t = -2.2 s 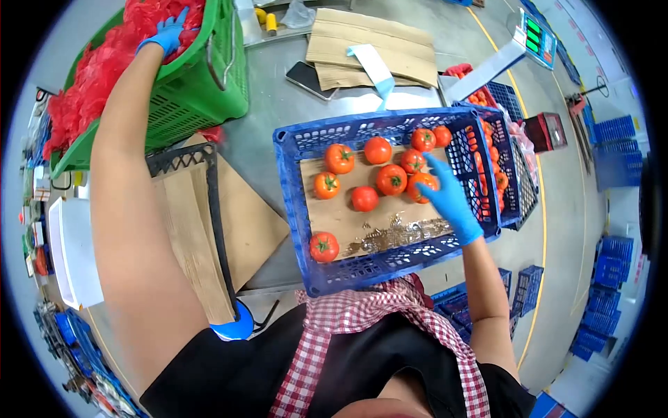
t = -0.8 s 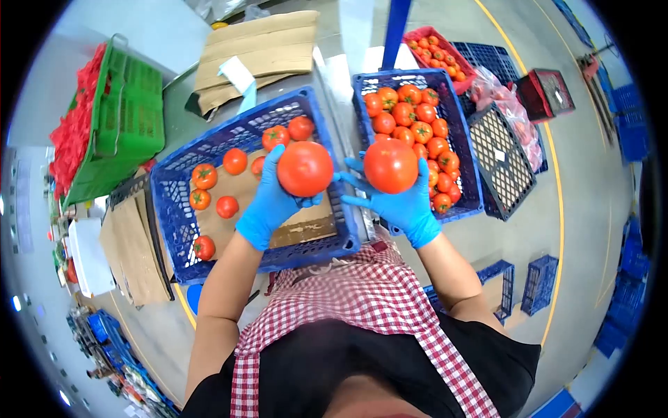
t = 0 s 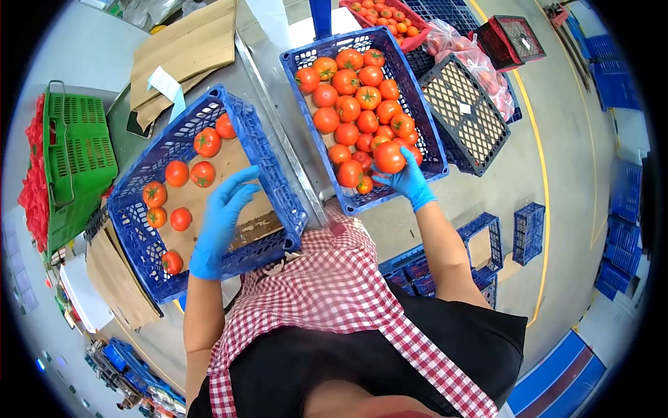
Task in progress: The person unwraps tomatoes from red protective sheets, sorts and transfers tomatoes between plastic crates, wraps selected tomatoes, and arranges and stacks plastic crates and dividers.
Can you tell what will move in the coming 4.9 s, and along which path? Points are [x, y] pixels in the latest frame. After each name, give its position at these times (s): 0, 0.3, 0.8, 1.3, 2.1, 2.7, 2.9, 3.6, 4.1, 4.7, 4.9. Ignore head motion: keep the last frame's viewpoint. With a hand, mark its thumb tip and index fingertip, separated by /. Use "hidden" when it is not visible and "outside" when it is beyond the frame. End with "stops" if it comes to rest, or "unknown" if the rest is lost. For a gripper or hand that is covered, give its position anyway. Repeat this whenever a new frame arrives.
large red tomato: [389, 157] [420, 156] [416, 163] stops
red tomato: [181, 218] [181, 218] [172, 222] [181, 218] [210, 207] hidden hidden hidden hidden hidden hidden
red tomato: [177, 173] [177, 173] [177, 173] [167, 176] [204, 158] hidden hidden hidden hidden hidden hidden
red tomato: [204, 173] [204, 173] [204, 173] [204, 187] [257, 128] [366, 146] hidden hidden hidden hidden hidden
red tomato: [208, 142] [208, 142] [208, 142] [208, 142] [208, 142] [208, 142] [208, 142] [158, 207] [262, 180] hidden hidden
red tomato: [227, 125] [227, 125] [227, 125] [227, 125] [227, 125] [227, 125] [227, 125] [258, 132] [291, 140] hidden hidden
left hand: [251, 187]/[256, 170] [203, 207]/[204, 193] [183, 223]/[159, 208] [184, 183]/[154, 169] [188, 167]/[221, 158] [172, 167]/[164, 156] [193, 166]/[173, 149] [144, 209]/[163, 187] [273, 205]/[253, 157] [150, 228]/[135, 222] [165, 232]/[141, 225]
right hand: [404, 149]/[384, 148] [417, 166]/[426, 150] [328, 129]/[329, 105] [203, 191]/[190, 176] [273, 127]/[233, 125] [371, 149]/[361, 141] [357, 141]/[364, 128] [214, 136]/[208, 128] [315, 134]/[273, 134] [392, 148]/[391, 143] [247, 136]/[252, 109]

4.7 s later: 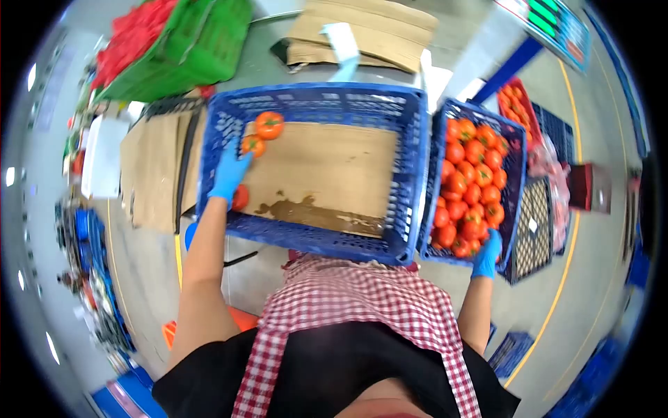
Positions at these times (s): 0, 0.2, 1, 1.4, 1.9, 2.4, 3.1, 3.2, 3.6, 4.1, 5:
red tomato with green stem: [269, 125] [269, 125] [298, 125] [480, 166] [481, 194] [474, 170] hidden hidden hidden hidden hidden
small orange-red tomato: [253, 146] [253, 146] [254, 142] [446, 178] [465, 182] hidden hidden hidden hidden hidden hidden
red tomato with green stem: [239, 196] [239, 196] [239, 196] [239, 196] [263, 180] [389, 149] [510, 177] [515, 169] [534, 159] [534, 159] hidden
blue plastic crate with stained cardboard liner: [315, 173] [315, 173] [315, 173] [315, 173] [315, 173] [315, 173] [315, 173] [318, 162] [318, 163] [368, 134] [554, 295]
left hand: [253, 154]/[238, 137] [262, 168]/[240, 143] [253, 153]/[247, 123] [266, 182]/[255, 162] [270, 177]/[264, 166] [361, 130]/[365, 129] [270, 167]/[253, 150] [241, 192]/[217, 181] [269, 223]/[274, 217] [276, 189]/[290, 177] [542, 316]/[542, 318]
right hand: [489, 228]/[488, 224] [461, 164]/[472, 147] [311, 110]/[282, 120] [505, 182]/[470, 151] [492, 197]/[480, 194] [471, 170]/[471, 164] [517, 175]/[508, 171] [513, 172]/[505, 170] [435, 206]/[431, 191] [457, 243]/[484, 199] outside

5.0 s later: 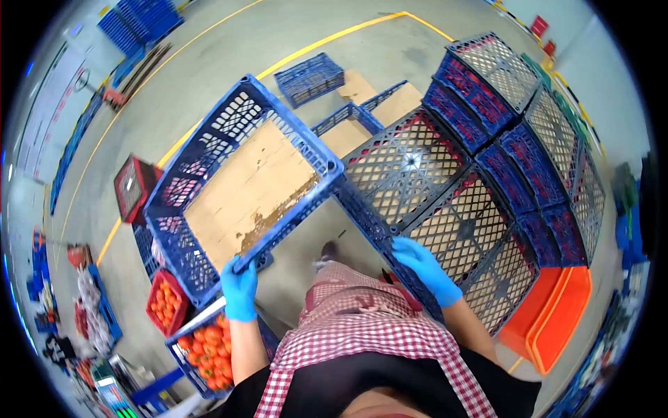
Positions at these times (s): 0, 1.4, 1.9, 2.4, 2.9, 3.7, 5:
blue plastic crate of wrapped tomatoes: [499, 287] [499, 287] [499, 287] [496, 280] [493, 285] [483, 302] [482, 355]
black lattice crate lid: [499, 282] [499, 282] [499, 282] [496, 279] [493, 284] [485, 302] [487, 342]
brown cardboard cover sheet: hidden [493, 284] [493, 284] [495, 281] [492, 286] [480, 303] [484, 358]
left hand: [235, 261]/[237, 256] [401, 264]/[403, 267] [447, 300]/[446, 305] [464, 311]/[461, 313] [457, 315]/[454, 314] [446, 320]/[440, 325] [440, 394]/[433, 394]
right hand: [399, 256]/[396, 240] [449, 357]/[445, 358] [514, 322]/[511, 321] [527, 273]/[523, 274] [526, 281]/[522, 281] [524, 300]/[523, 304] [529, 295]/[529, 296]

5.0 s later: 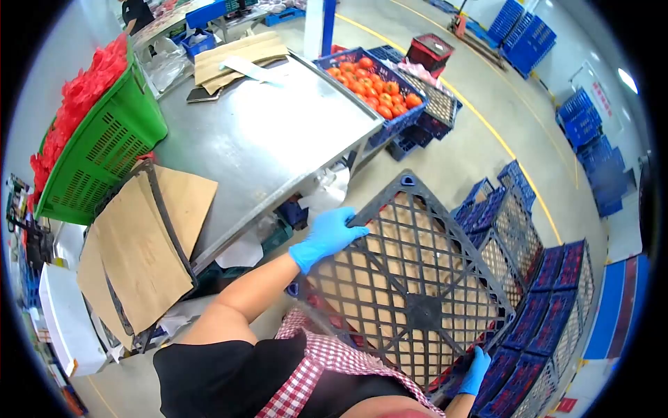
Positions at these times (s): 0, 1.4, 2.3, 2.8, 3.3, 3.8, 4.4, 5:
blue plastic crate of wrapped tomatoes: [407, 309] [310, 162] [355, 137] [356, 133] [365, 128] [371, 131] stops
black lattice crate lid: [423, 311] [311, 130] [356, 123] [363, 116] [366, 113] [370, 109] [368, 111] [376, 102]
brown cardboard cover sheet: [409, 311] [292, 151] [339, 145] [346, 138] [347, 140] stops
left hand: [368, 230]/[354, 227] [260, 166]/[250, 181] [280, 242]/[287, 264] [302, 247]/[306, 287] [282, 256]/[299, 277] [317, 269]/[328, 274] [377, 232]/[370, 238] [386, 229]/[388, 228]
right hand: [477, 348]/[474, 351] [480, 169]/[476, 168] [449, 122]/[457, 135] [457, 120]/[472, 128] [466, 117]/[474, 133] [464, 115]/[473, 131] [468, 130]/[469, 146] [461, 84]/[459, 98]

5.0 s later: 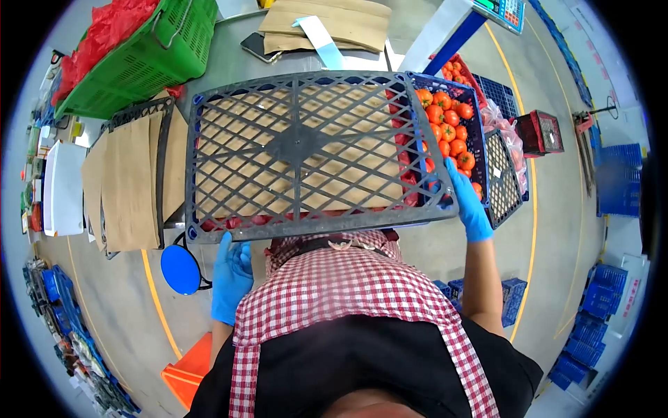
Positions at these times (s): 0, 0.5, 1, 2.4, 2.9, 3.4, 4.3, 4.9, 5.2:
black lattice crate lid: [296, 143] [288, 130] [105, 178] [135, 176] stops
brown cardboard cover sheet: [297, 152] [297, 152] [297, 152] [115, 173] [116, 183] stops
orange-red tomato: hidden hidden hidden [320, 168] [317, 169] [351, 141] [314, 85] stops
red plastic wrappers: hidden hidden hidden [320, 166] [315, 167] [356, 136] [369, 200] [380, 199] [385, 208]
red plastic wrappers: hidden hidden hidden [281, 172] [281, 172] [290, 172] [258, 180] [246, 199] [246, 206]
left hand: [228, 239]/[238, 239] [186, 236]/[190, 230] [124, 281]/[136, 288] [118, 250]/[124, 242] [182, 172]/[180, 153] [287, 180]/[305, 161] [311, 217]/[318, 184] [275, 204]/[266, 170] [283, 220]/[280, 191]
right hand: [445, 164]/[436, 176] [467, 118]/[458, 102] [357, 15]/[339, 19] [310, 136]/[312, 111] [323, 184]/[306, 154] [375, 114]/[379, 102] [341, 200]/[338, 195] [370, 178]/[374, 150] [363, 189]/[360, 155]

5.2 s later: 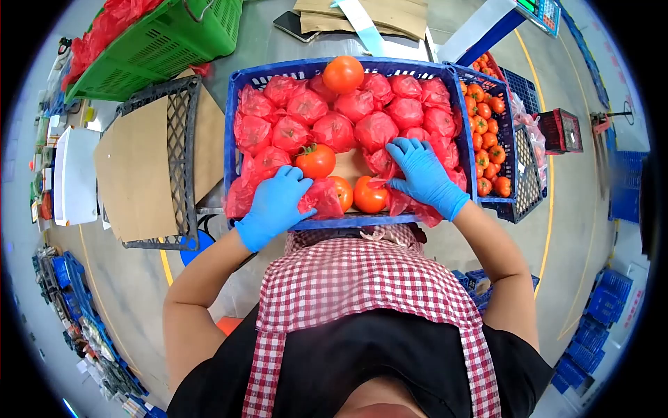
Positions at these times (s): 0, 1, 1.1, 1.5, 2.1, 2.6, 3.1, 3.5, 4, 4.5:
red plastic wrappers: [415, 203] [408, 192] [407, 189] [401, 191] [385, 165] [388, 157] [425, 118] [405, 119] [274, 97] [214, 55]
red plastic wrappers: [273, 196] [218, 174] [218, 170] [227, 170] [238, 151] [237, 140] [243, 142] [268, 116] [272, 72] [194, 52]
left hand: [311, 211]/[308, 182] [283, 168]/[266, 137] [284, 176]/[271, 141] [288, 171]/[272, 138] [226, 135]/[228, 126] [301, 145]/[285, 122] [280, 124]/[280, 108] [262, 101]/[256, 92] [274, 78]/[284, 60] [172, 36]/[183, 24]
right hand: [392, 182]/[391, 147] [398, 169]/[384, 156] [398, 160]/[388, 145] [393, 180]/[381, 146] [395, 140]/[391, 135] [384, 146]/[371, 111] [436, 116]/[428, 90] [425, 141]/[424, 119] [259, 118]/[259, 85] [274, 54]/[276, 28]

